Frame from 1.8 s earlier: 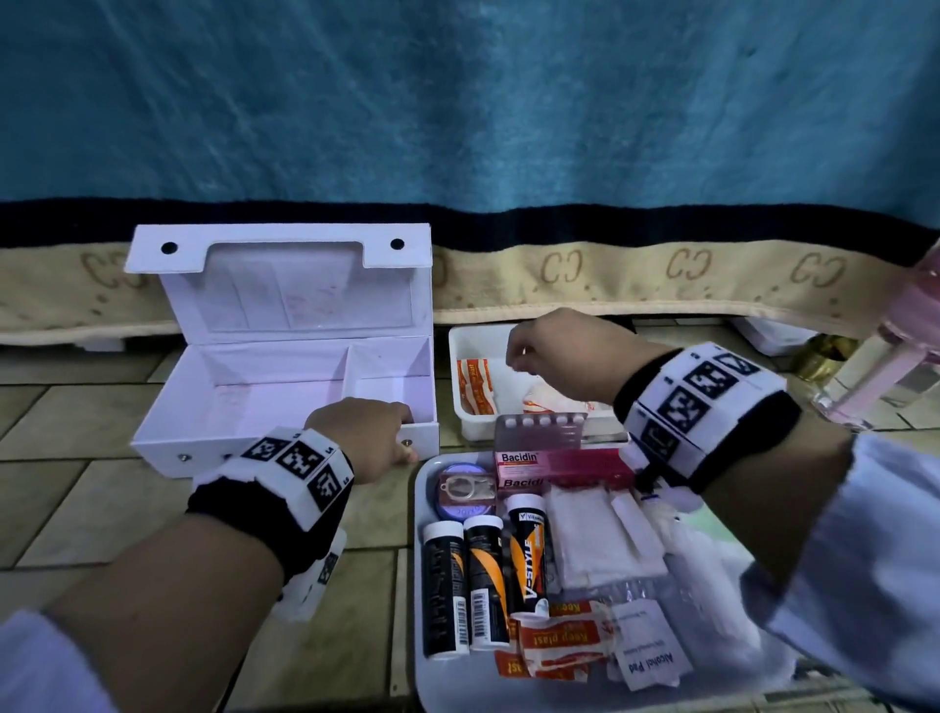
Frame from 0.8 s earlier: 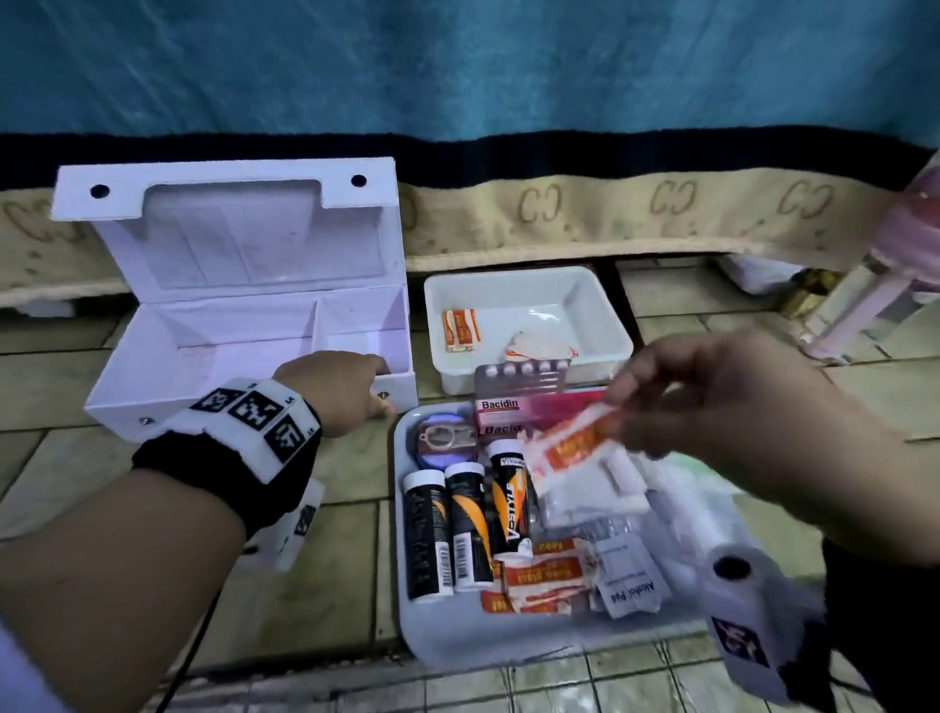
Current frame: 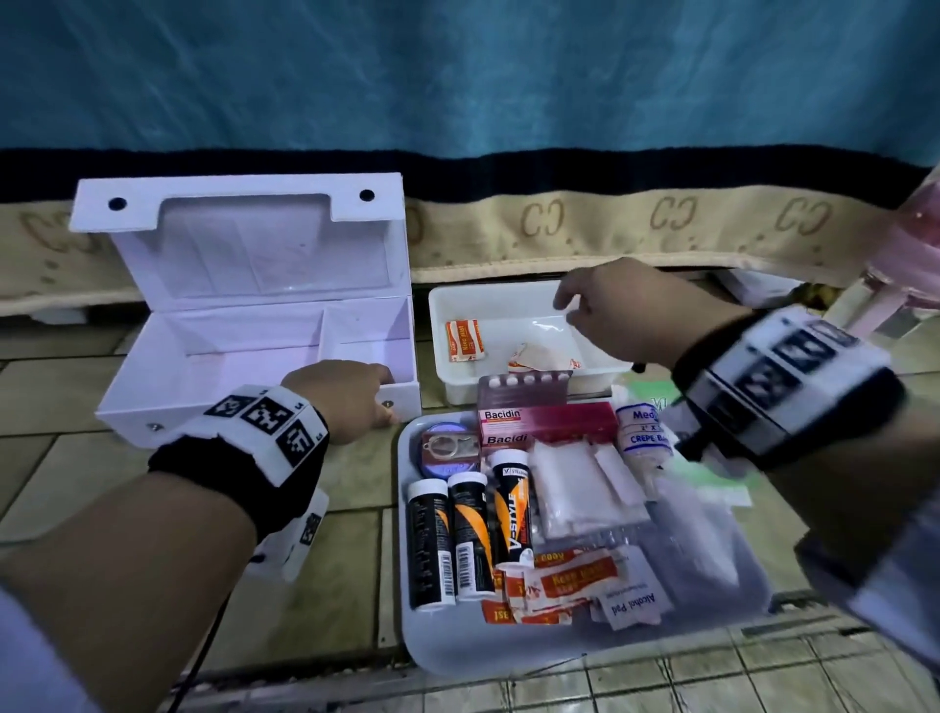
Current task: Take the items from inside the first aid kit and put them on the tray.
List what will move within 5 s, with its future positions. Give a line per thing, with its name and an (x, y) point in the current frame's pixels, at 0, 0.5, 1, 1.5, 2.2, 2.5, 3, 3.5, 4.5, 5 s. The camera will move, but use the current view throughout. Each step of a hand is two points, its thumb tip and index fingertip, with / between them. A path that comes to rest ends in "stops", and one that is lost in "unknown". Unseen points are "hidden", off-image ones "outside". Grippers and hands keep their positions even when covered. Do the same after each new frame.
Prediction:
orange and white double plaster: (540, 357) (539, 350) (598, 475) (591, 595) (605, 596) stops
orange and white plaster packet: hidden hidden (537, 364) (537, 364) (537, 364) (546, 356) (548, 323) (580, 589) stops
orange and white plaster packet: hidden hidden hidden hidden hidden hidden (558, 362) (558, 362) (546, 371) (566, 313)
right hand: (566, 310)/(554, 307) (560, 340)/(570, 353) (593, 461)/(580, 456) (581, 541)/(565, 523) (565, 355)/(559, 357) (571, 344)/(569, 351) (578, 305)/(564, 309) (594, 564)/(585, 551) (557, 365)/(560, 349) (567, 298)/(571, 307)

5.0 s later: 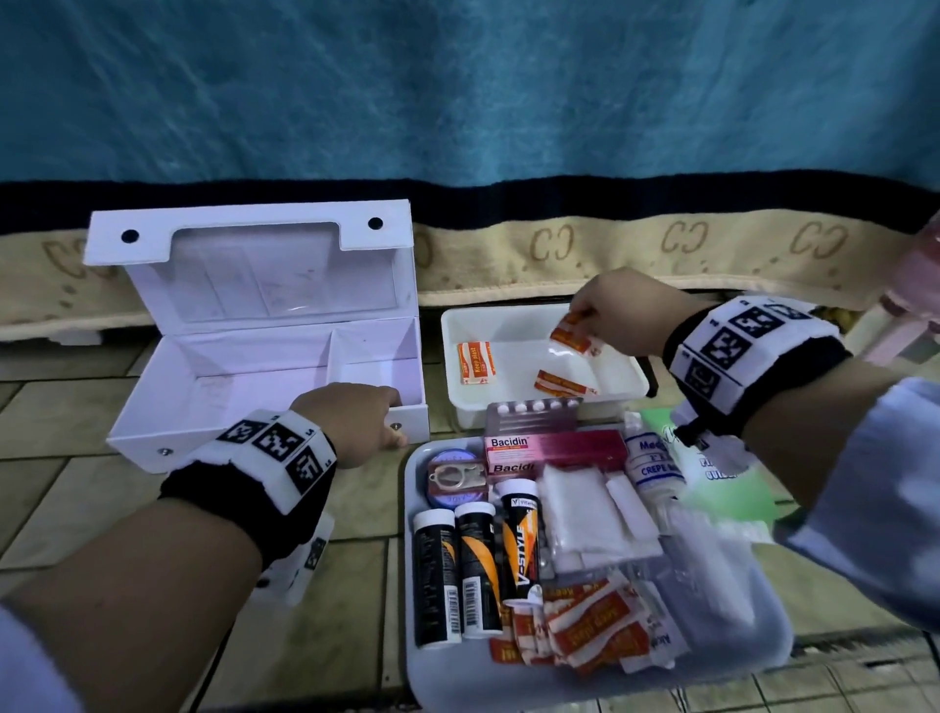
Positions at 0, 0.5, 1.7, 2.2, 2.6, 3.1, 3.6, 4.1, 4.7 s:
orange and white plaster packet: (576, 337) (608, 592) (596, 602) (596, 602) (596, 602) (596, 602) (596, 602) (596, 602) hidden
orange and white plaster packet: (561, 385) (561, 385) (558, 356) (601, 583) (594, 580) (594, 580) (594, 580) (594, 580) hidden
small orange and white plaster packet: (474, 362) (474, 362) (474, 362) (474, 362) (474, 362) (474, 362) (474, 352) (612, 415) (550, 615)
right hand: (577, 322)/(581, 331) (604, 561)/(587, 561) (571, 357)/(595, 360) (620, 570)/(611, 551) (572, 499)/(622, 486) (535, 371)/(500, 394) (520, 370)/(493, 356) (610, 436)/(616, 417) (594, 684)/(579, 664)

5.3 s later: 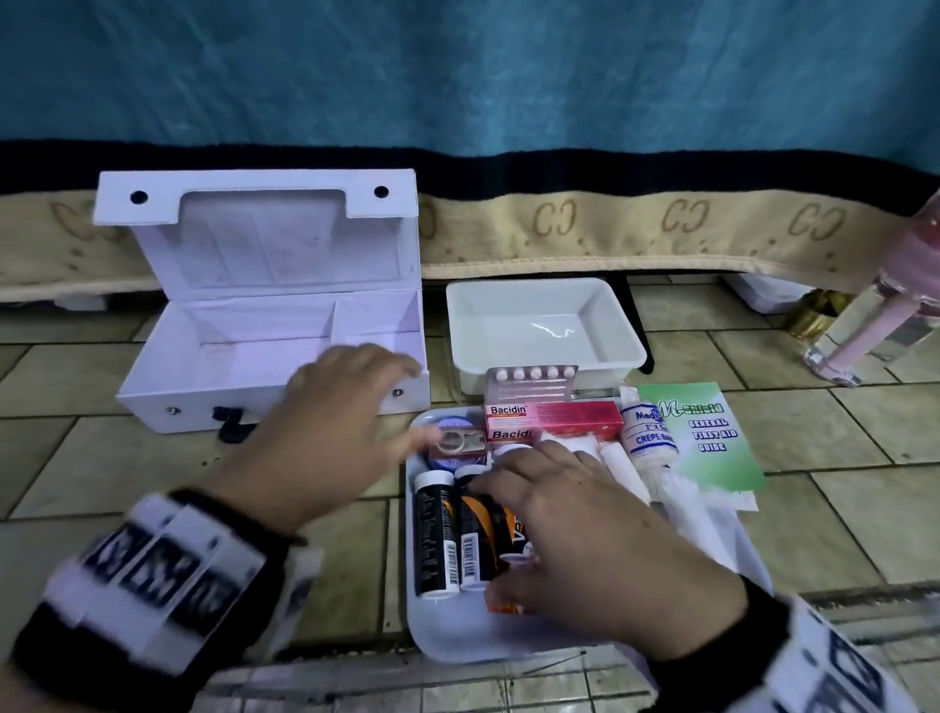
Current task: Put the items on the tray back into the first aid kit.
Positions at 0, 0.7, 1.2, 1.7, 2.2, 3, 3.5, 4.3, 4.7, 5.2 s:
black tube with white cap: (436, 534) (426, 516) (185, 337) (228, 389) (177, 383) (195, 389) stops
black and orange tube with white cap: (474, 532) (501, 516) (347, 359) (246, 324) (219, 372) (234, 376) (233, 374) (206, 375) stops
black and orange tube with white cap: (513, 526) (513, 526) (513, 526) (513, 526) (513, 526) (513, 526) (513, 526) (513, 526) (513, 526) (510, 478)
left hand: (455, 426)/(430, 359) (458, 596)/(432, 454) (224, 346)/(176, 293) (207, 363)/(206, 360) (168, 387)/(183, 341) (143, 471)/(177, 409) (180, 389)/(212, 363) (298, 414)/(287, 386) (479, 367)/(481, 352) (503, 425)/(504, 409)
right hand: (478, 588)/(456, 485) (501, 586)/(467, 475) (295, 428)/(326, 334) (194, 310)/(247, 313) (239, 364)/(236, 351) (256, 373)/(253, 357) (262, 371)/(247, 354) (456, 381)/(449, 365) (516, 474)/(537, 478) (490, 465)/(525, 465)

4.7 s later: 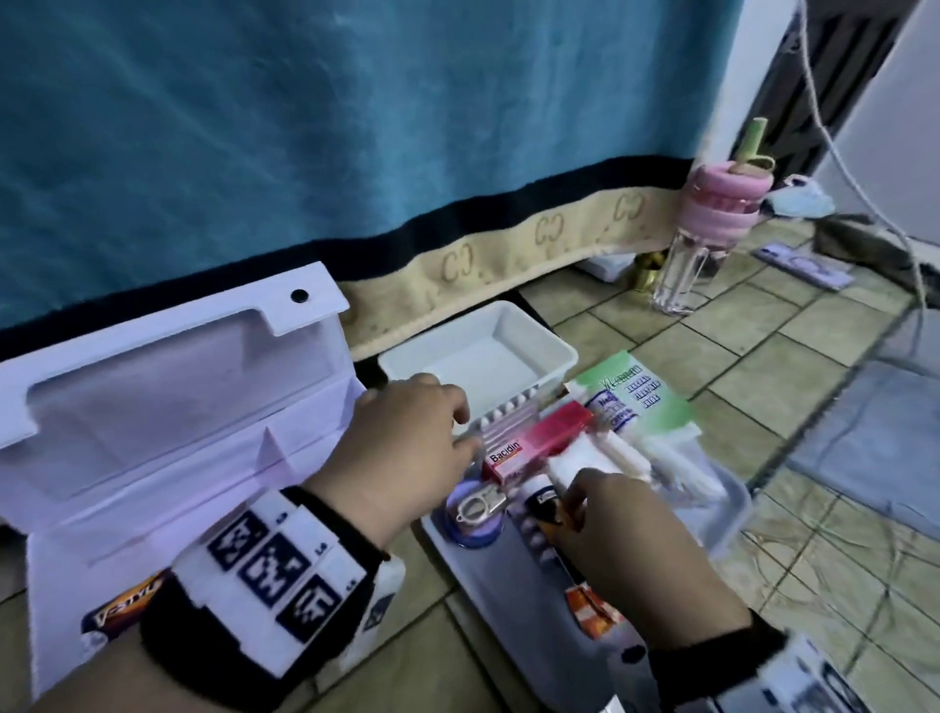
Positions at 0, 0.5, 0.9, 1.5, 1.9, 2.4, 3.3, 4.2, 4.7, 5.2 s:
black and orange tube with white cap: (546, 507) (546, 512) (549, 513) (332, 526) (154, 551) (129, 595) (143, 595) (120, 604) (110, 598) (114, 598)
pink Bacidin box: (538, 442) (549, 436) (542, 417) (171, 469) (115, 527) (134, 540) (170, 524) (176, 538) stops
left hand: (486, 428)/(472, 412) (506, 467)/(497, 452) (519, 442)/(496, 426) (140, 555)/(136, 479) (68, 575)/(70, 545) (88, 562)/(89, 529) (104, 552)/(159, 489) (117, 562)/(170, 505) (119, 558)/(168, 501) (121, 543)/(174, 492)
right hand: (552, 505)/(566, 498) (532, 510)/(567, 494) (549, 548)/(553, 483) (302, 560)/(312, 469) (123, 539)/(181, 511) (129, 552)/(172, 524) (169, 582)/(146, 554) (174, 589)/(137, 568) (166, 580)/(143, 557) (150, 583)/(139, 560)

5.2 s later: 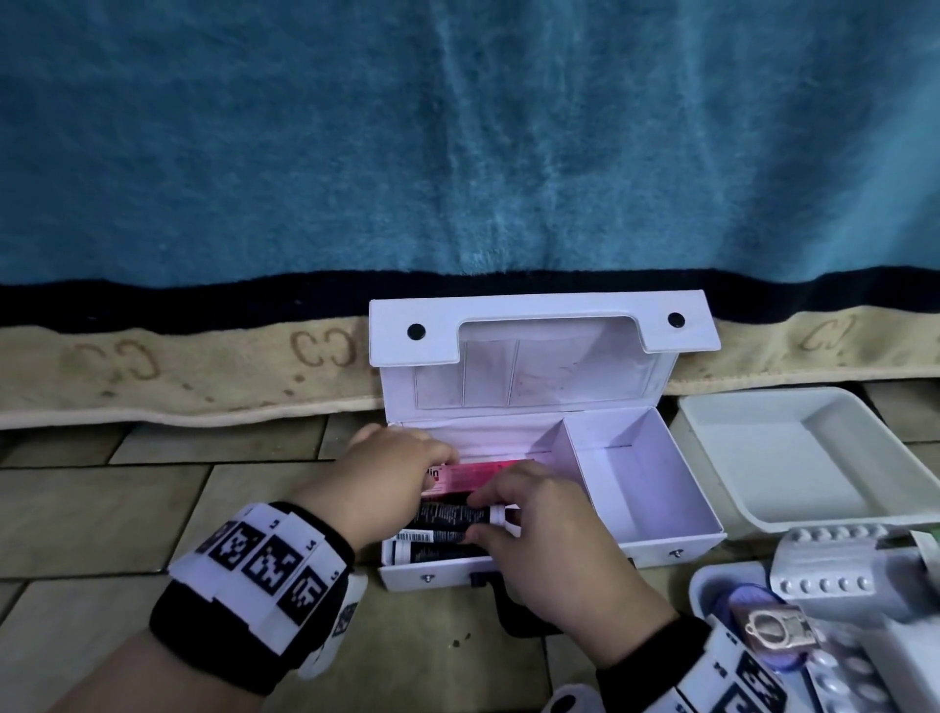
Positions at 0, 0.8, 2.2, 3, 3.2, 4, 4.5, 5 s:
black and orange tube with white cap: (448, 520) (479, 548) stops
pink Bacidin box: (467, 478) (480, 495) stops
purple tape roll: (761, 620) (761, 620) (761, 620) (621, 508) (550, 496) (536, 528) stops
small folding scissors in clear case: (781, 629) hidden outside hidden hidden hidden outside outside
left hand: (428, 463)/(470, 440) (447, 451)/(501, 427) (686, 566)/(700, 533) (438, 567)/(448, 584) (421, 561)/(438, 577) (419, 553)/(446, 561) (427, 561)/(448, 572) (423, 558)/(447, 569)
right hand: (462, 518)/(456, 492) (660, 511)/(654, 457) outside/(794, 645) (591, 529)/(592, 438) (529, 514)/(545, 452) (587, 477)/(560, 481) outside outside

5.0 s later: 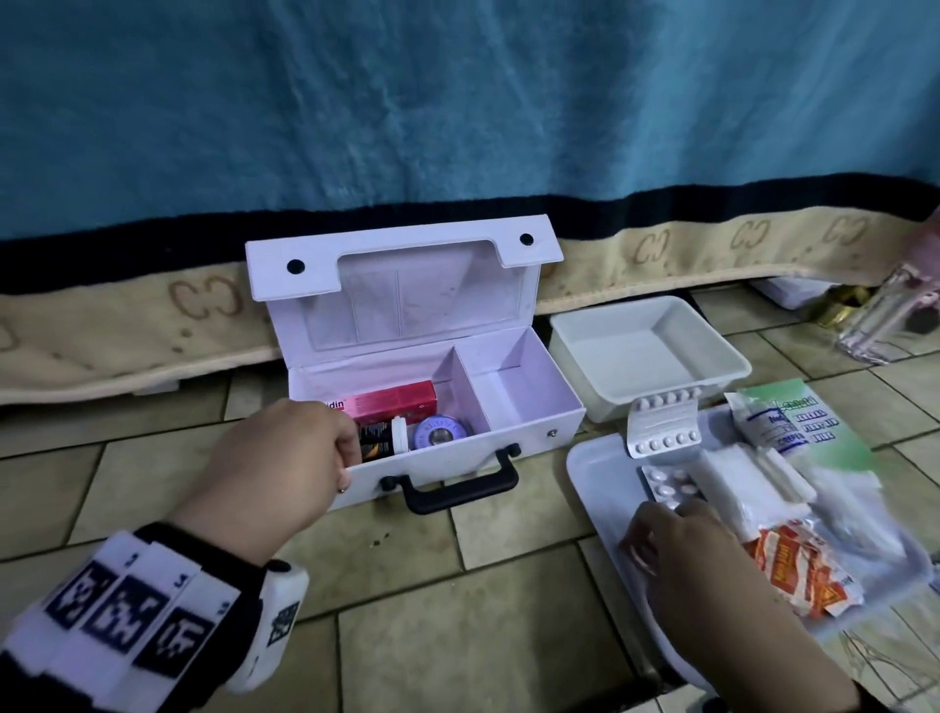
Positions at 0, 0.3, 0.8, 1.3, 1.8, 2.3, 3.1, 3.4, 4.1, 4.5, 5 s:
small folding scissors in clear case: (640, 554) (510, 412) (432, 431) (428, 433) (424, 431) (432, 430) (444, 428) stops
blister pack of small round pills: (664, 422) (664, 422) (664, 422) (664, 422) (664, 422) (664, 422) (678, 417) (677, 411) (673, 362) (406, 333) (339, 380)
blister pack of large oval pills: (670, 487) (670, 487) (670, 487) (670, 487) (670, 487) (670, 487) (642, 509) (633, 527) (656, 496) (535, 380) (389, 344)
left hand: (332, 467)/(353, 470) (328, 465)/(356, 467) (329, 463)/(354, 468) (333, 464)/(354, 465) (330, 464)/(350, 465) (495, 418)/(479, 427) (651, 440)/(644, 421) (645, 420)/(649, 405) (649, 370)/(653, 353) (361, 342)/(374, 333) (311, 384)/(324, 373)
right hand: (637, 569)/(621, 551) (544, 437)/(491, 418) (457, 421)/(421, 438) (447, 429)/(429, 426) (427, 428)/(422, 416) (687, 436)/(685, 450) (629, 538)/(618, 514) (636, 541)/(633, 499) (655, 496)/(677, 501) (540, 394)/(533, 392) (434, 320)/(392, 341)

